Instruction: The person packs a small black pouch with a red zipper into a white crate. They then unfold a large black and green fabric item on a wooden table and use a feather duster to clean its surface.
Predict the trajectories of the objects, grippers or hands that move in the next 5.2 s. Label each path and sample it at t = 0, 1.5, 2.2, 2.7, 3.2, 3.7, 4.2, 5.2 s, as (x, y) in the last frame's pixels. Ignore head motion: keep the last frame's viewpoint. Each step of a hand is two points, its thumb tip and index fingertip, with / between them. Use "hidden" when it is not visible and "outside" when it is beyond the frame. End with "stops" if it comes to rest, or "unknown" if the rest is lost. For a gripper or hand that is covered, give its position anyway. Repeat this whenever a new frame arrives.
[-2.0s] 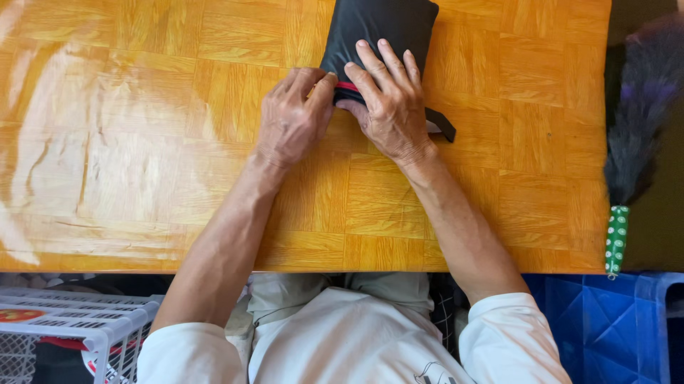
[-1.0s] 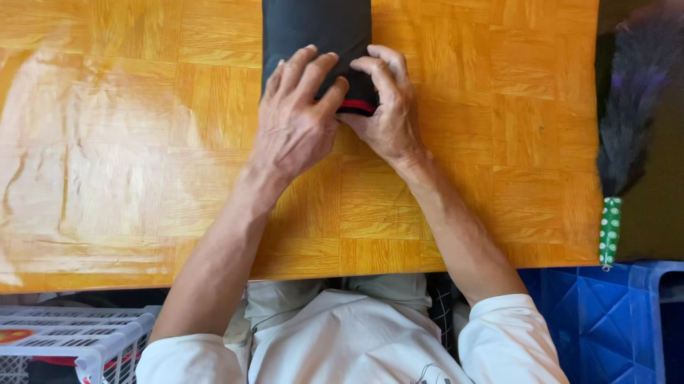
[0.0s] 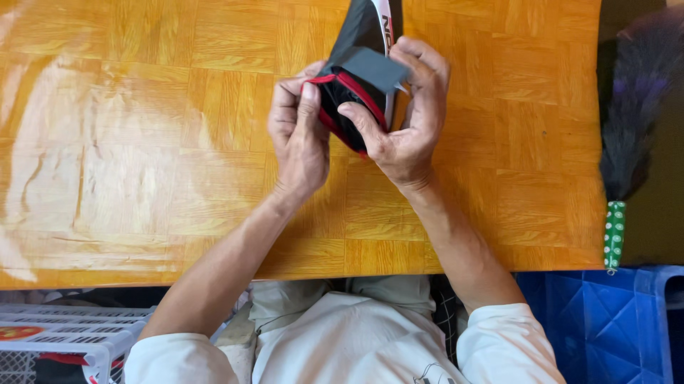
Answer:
black pouch with red zipper: (361, 75) (375, 66) (362, 64) (332, 71) (335, 71) (342, 74) (344, 89) (356, 66)
left hand: (308, 88)/(316, 91) (364, 109)/(373, 95) (339, 104)/(334, 114) (361, 109)/(373, 88) (368, 108)/(378, 102) (379, 134)/(376, 111) (338, 93)/(288, 45) (369, 113)/(351, 60)
right hand: (342, 104)/(395, 54) (357, 115)/(374, 63) (355, 117)/(392, 44) (357, 123)/(376, 51) (376, 105)/(375, 65) (385, 104)/(384, 73) (361, 97)/(402, 51) (387, 114)/(407, 35)

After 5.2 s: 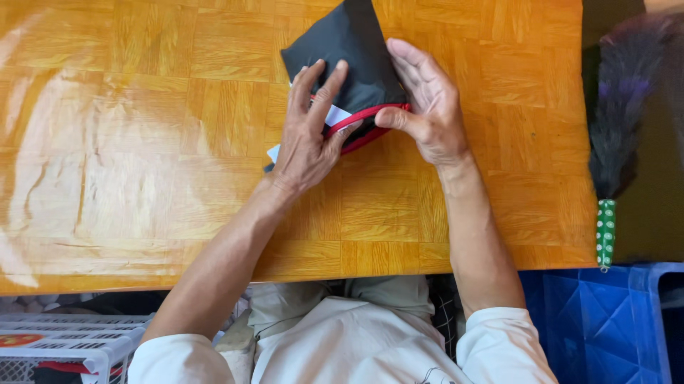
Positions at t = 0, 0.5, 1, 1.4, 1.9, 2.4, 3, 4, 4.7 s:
black pouch with red zipper: (346, 75) (411, 88) (405, 84) (397, 81) (394, 76) (382, 79) (384, 79) (382, 84) (385, 85)
left hand: (360, 118)/(341, 69) (333, 116)/(350, 96) (342, 113)/(349, 101) (333, 119)/(339, 111) (333, 134)/(337, 126) (327, 137)/(340, 138) (365, 143)/(333, 136) (384, 101)/(375, 38) (391, 101)/(368, 37)
right hand: (376, 118)/(394, 44) (351, 126)/(362, 88) (350, 119)/(367, 78) (349, 123)/(360, 84) (355, 141)/(359, 74) (346, 74)/(344, 43) (332, 84)/(358, 27) (381, 63)/(404, 33) (383, 66)/(409, 33)

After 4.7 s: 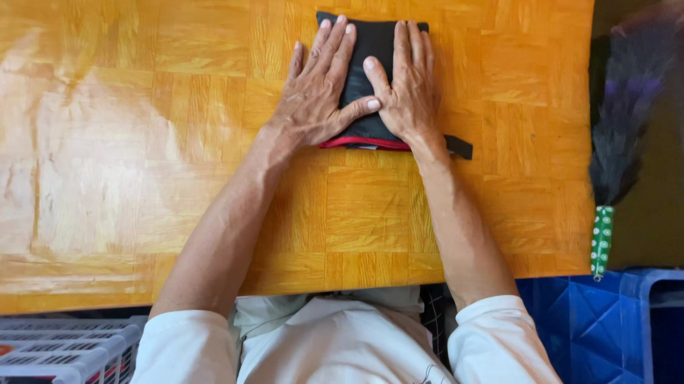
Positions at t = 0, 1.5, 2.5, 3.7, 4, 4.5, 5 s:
black pouch with red zipper: (373, 83) (364, 93) (359, 103) (355, 91) (361, 95) (362, 94) (354, 102)
left hand: (379, 103)/(353, 29) (367, 67)/(285, 21) (371, 89)/(356, 44) (348, 80)/(342, 39) (355, 72)/(288, 32) (359, 77)/(286, 14) (349, 78)/(336, 53)
right hand: (371, 62)/(400, 23) (392, 36)/(401, 57) (362, 69)/(372, 34) (333, 135)/(366, 45) (391, 57)/(406, 38) (390, 57)/(446, 26) (360, 89)/(370, 42)

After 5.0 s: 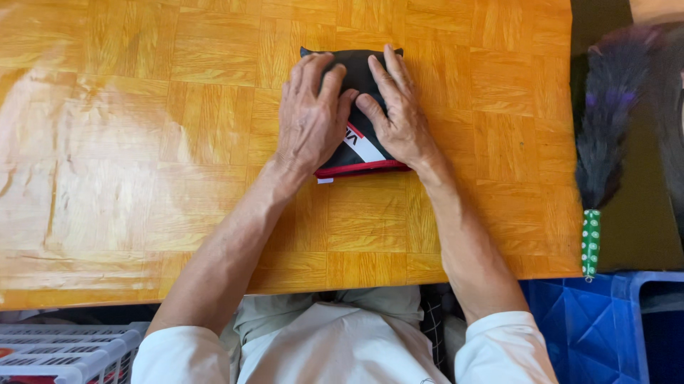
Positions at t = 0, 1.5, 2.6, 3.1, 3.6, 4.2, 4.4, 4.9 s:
black pouch with red zipper: (356, 111) (357, 112) (356, 108) (354, 113) (350, 112) (351, 110) (356, 109) (339, 99)
left hand: (352, 89)/(340, 67) (378, 172)/(378, 143) (382, 192)/(355, 122) (372, 118)/(358, 70) (373, 163)/(350, 65) (372, 137)/(357, 70) (373, 134)/(353, 71) (361, 117)/(348, 66)
right hand: (361, 99)/(371, 57) (375, 159)/(382, 123) (355, 109)/(380, 63) (361, 114)/(372, 71) (369, 147)/(358, 88) (365, 169)/(366, 92) (424, 88)/(406, 96) (380, 153)/(385, 92)

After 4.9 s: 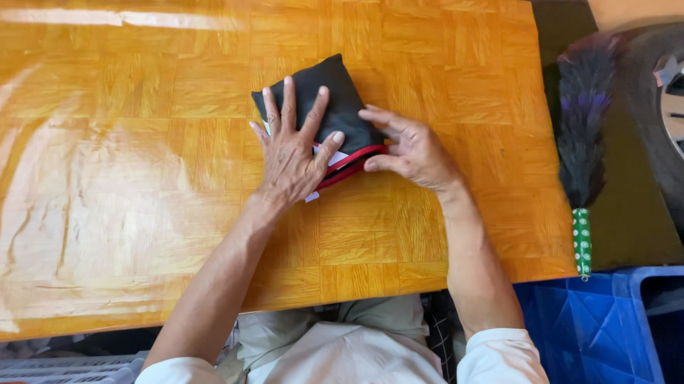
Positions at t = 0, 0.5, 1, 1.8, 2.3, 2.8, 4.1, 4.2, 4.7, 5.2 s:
black pouch with red zipper: (320, 122) (313, 120) (339, 90) (333, 135) (333, 137) (327, 134) (343, 122) (343, 122) (345, 118) (344, 116)
left hand: (341, 136)/(325, 92) (352, 160)/(353, 114) (329, 155)/(318, 102) (349, 152)/(331, 101) (359, 172)/(328, 104) (361, 164)/(321, 99) (365, 177)/(301, 115) (364, 177)/(301, 116) (357, 176)/(303, 114) (360, 173)/(304, 119)
right hand: (361, 167)/(361, 112) (348, 151)/(359, 121) (359, 136)/(361, 100) (347, 130)/(350, 92) (344, 132)/(349, 95) (345, 126)/(356, 83) (363, 189)/(366, 197) (360, 191)/(366, 196) (370, 187)/(376, 195) (368, 186)/(365, 188)

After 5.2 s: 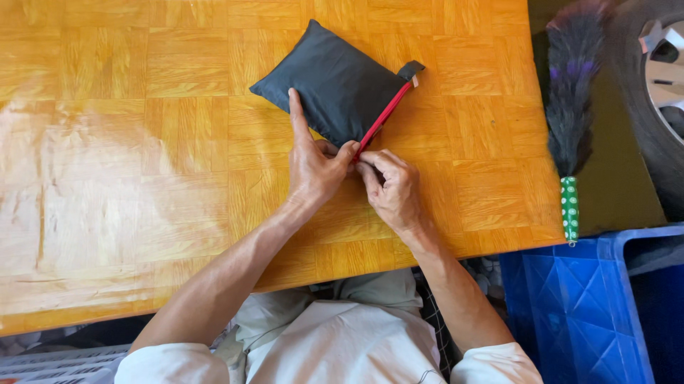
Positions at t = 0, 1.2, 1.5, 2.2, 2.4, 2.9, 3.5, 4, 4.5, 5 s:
black pouch with red zipper: (331, 87) (335, 93) (337, 92) (337, 92) (338, 93) (390, 145) (338, 116) (332, 163) (338, 144) (334, 138)
left hand: (350, 148)/(289, 93) (356, 158)/(332, 90) (353, 157)/(331, 94) (357, 160)/(341, 96) (356, 159)/(339, 96) (328, 121)/(341, 111) (319, 97)/(312, 76) (334, 106)/(329, 94) (322, 123)/(315, 93) (317, 103)/(317, 87)
right hand: (359, 161)/(356, 163) (365, 163)/(378, 145) (374, 158)/(379, 153) (373, 149)/(370, 146) (369, 146)/(370, 144) (361, 176)/(367, 143) (316, 91)/(326, 85) (338, 99)/(341, 98) (323, 121)/(329, 116) (316, 98)/(313, 100)

